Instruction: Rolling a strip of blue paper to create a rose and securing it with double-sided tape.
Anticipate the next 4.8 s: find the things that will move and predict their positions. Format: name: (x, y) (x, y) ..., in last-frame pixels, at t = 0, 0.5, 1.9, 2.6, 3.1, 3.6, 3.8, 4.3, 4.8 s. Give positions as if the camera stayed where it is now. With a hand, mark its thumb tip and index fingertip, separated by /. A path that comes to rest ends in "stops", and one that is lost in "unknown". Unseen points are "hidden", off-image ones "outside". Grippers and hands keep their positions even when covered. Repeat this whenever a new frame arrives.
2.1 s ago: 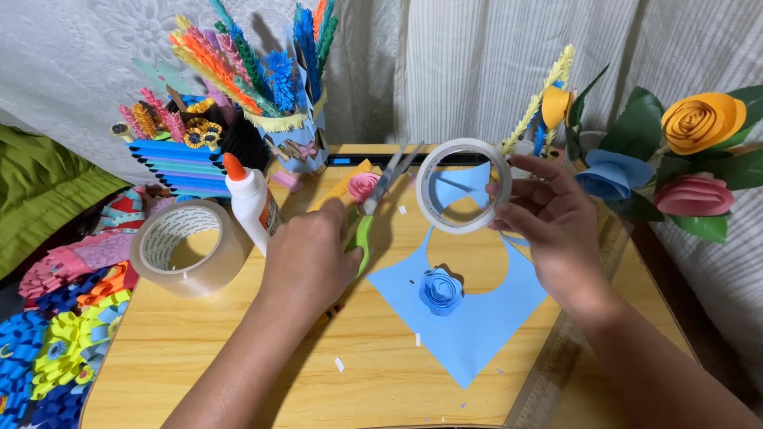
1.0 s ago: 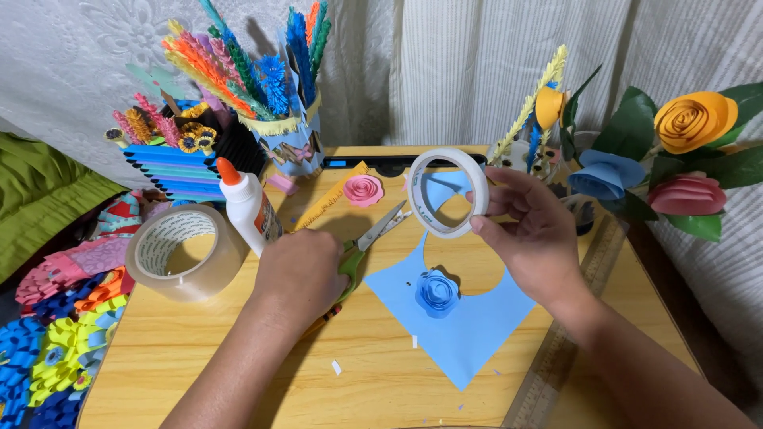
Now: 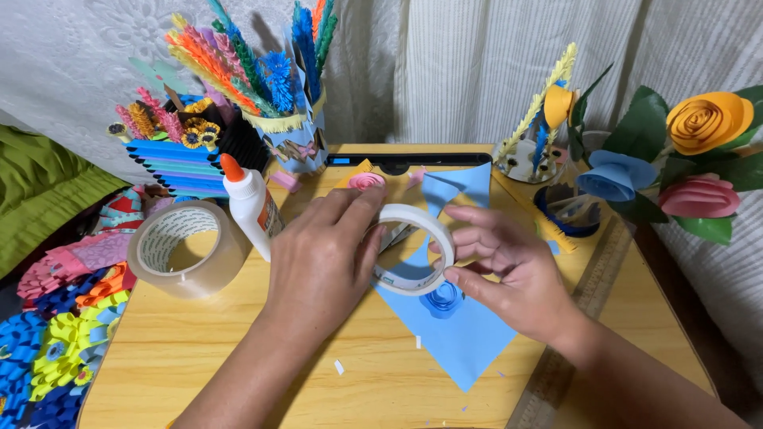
white double-sided tape roll: (409, 249) (406, 257) (458, 210) stops
left hand: (378, 226)/(383, 193) (378, 231)/(383, 207) (411, 312)/(441, 289) (414, 316)/(438, 292) (416, 313)/(437, 291) (419, 316)/(439, 294) (417, 315)/(438, 287) (438, 324)/(434, 283) (430, 319)/(428, 293)
right hand: (447, 272)/(449, 208) (443, 283)/(436, 228) (481, 234)/(474, 202) (464, 292)/(453, 301) (461, 292)/(455, 306) (467, 292)/(461, 307) (466, 294)/(453, 299) (460, 280)/(448, 282) (452, 277)/(437, 251)

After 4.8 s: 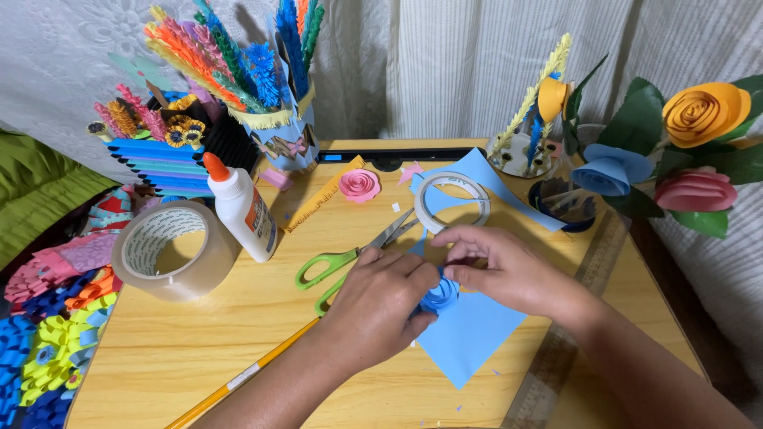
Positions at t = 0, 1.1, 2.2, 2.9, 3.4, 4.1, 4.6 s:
blue rolled paper rose: (440, 290) (435, 267) (426, 274) stops
left hand: (425, 316)/(423, 290) (405, 284)/(424, 268) (421, 282)/(425, 285) (415, 286)/(414, 280) (410, 283)/(414, 274) (408, 280)/(416, 276) (410, 274)/(411, 270)
right hand: (446, 273)/(431, 248) (442, 278)/(424, 229) (440, 294)/(424, 241) (438, 294)/(418, 252) (430, 286)/(417, 269) (427, 274)/(415, 268) (429, 275)/(414, 263)

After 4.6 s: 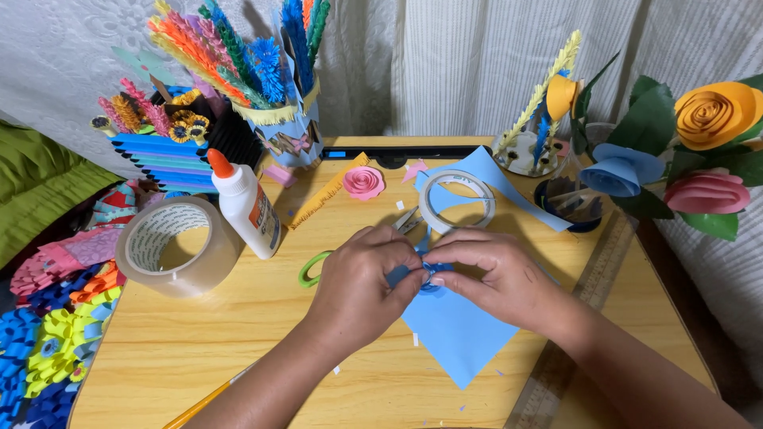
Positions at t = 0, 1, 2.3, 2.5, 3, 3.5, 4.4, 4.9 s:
left hand: (414, 272)/(416, 268) (410, 274)/(409, 277) (426, 277)/(431, 266) (426, 280)/(431, 267) (415, 270)/(420, 275) (410, 266)/(425, 264) (414, 268)/(422, 267) (414, 273)/(419, 271)
right hand: (434, 273)/(419, 260) (427, 283)/(416, 268) (435, 261)/(438, 273) (433, 265)/(442, 277) (429, 271)/(435, 278) (432, 270)/(439, 275) (429, 274)/(430, 276) (440, 270)/(431, 278)

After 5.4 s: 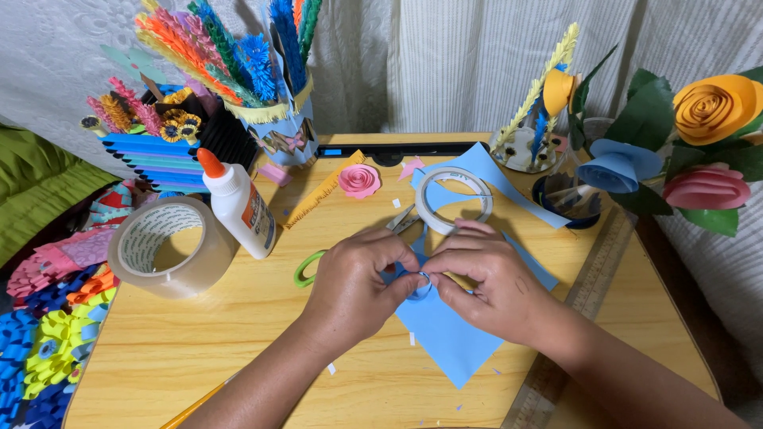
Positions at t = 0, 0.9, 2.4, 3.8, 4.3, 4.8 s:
blue rolled paper rose: (418, 282) (420, 272) (424, 269) (421, 262) stops
left hand: (414, 277)/(414, 269) (418, 272)/(420, 272) (417, 257)/(406, 271) (393, 270)/(406, 262) (412, 290)/(423, 264) (394, 275)/(413, 271)
right hand: (433, 273)/(427, 284) (430, 265)/(425, 269) (440, 265)/(418, 258) (455, 261)/(425, 271) (459, 250)/(431, 245) (451, 248)/(437, 237)

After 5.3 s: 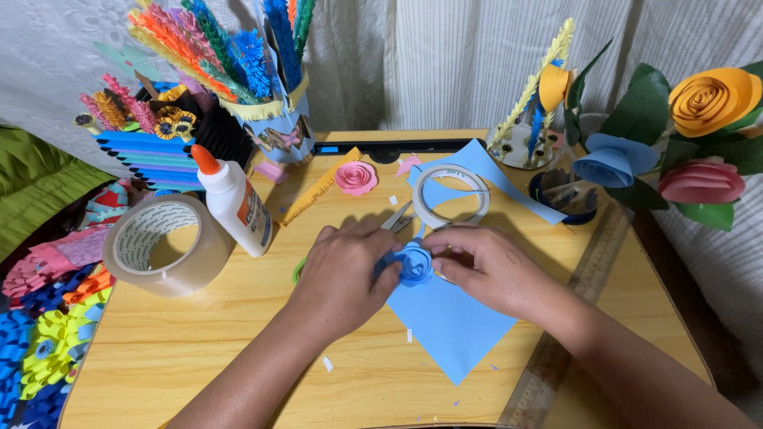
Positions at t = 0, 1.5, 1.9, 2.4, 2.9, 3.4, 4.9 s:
blue rolled paper rose: (412, 265) (418, 268) (412, 268) (415, 278) (411, 300) stops
left hand: (391, 268)/(399, 254) (404, 281)/(407, 278) (395, 265)/(399, 249) (396, 281)/(411, 266) (391, 296)/(405, 299) (397, 299)/(393, 310) (393, 299)/(419, 305)
right hand: (435, 264)/(421, 252) (427, 271)/(409, 268) (440, 255)/(420, 245) (438, 260)/(416, 253) (441, 275)/(410, 263) (434, 325)/(404, 256) (440, 309)/(421, 304)

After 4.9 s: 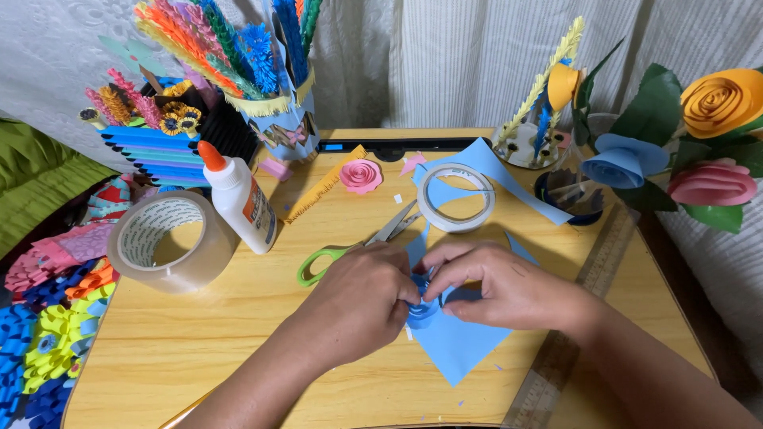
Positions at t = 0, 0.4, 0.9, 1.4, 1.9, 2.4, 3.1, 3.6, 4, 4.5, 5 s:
left hand: (399, 299)/(425, 305) (400, 291)/(421, 306) (393, 295)/(408, 298) (395, 296)/(406, 291) (392, 309)/(401, 292) (406, 308)/(397, 292) (395, 310)/(400, 303) (401, 308)/(399, 309) (382, 286)/(393, 286) (389, 292)/(393, 300) (416, 345)/(408, 290)
right hand: (447, 309)/(428, 304) (442, 315)/(424, 308) (432, 309)/(426, 306) (427, 311)/(414, 292) (430, 312)/(415, 291) (422, 313)/(408, 293) (430, 311)/(428, 303) (426, 309)/(421, 304) (443, 283)/(434, 282) (432, 328)/(411, 289) (436, 319)/(423, 277)

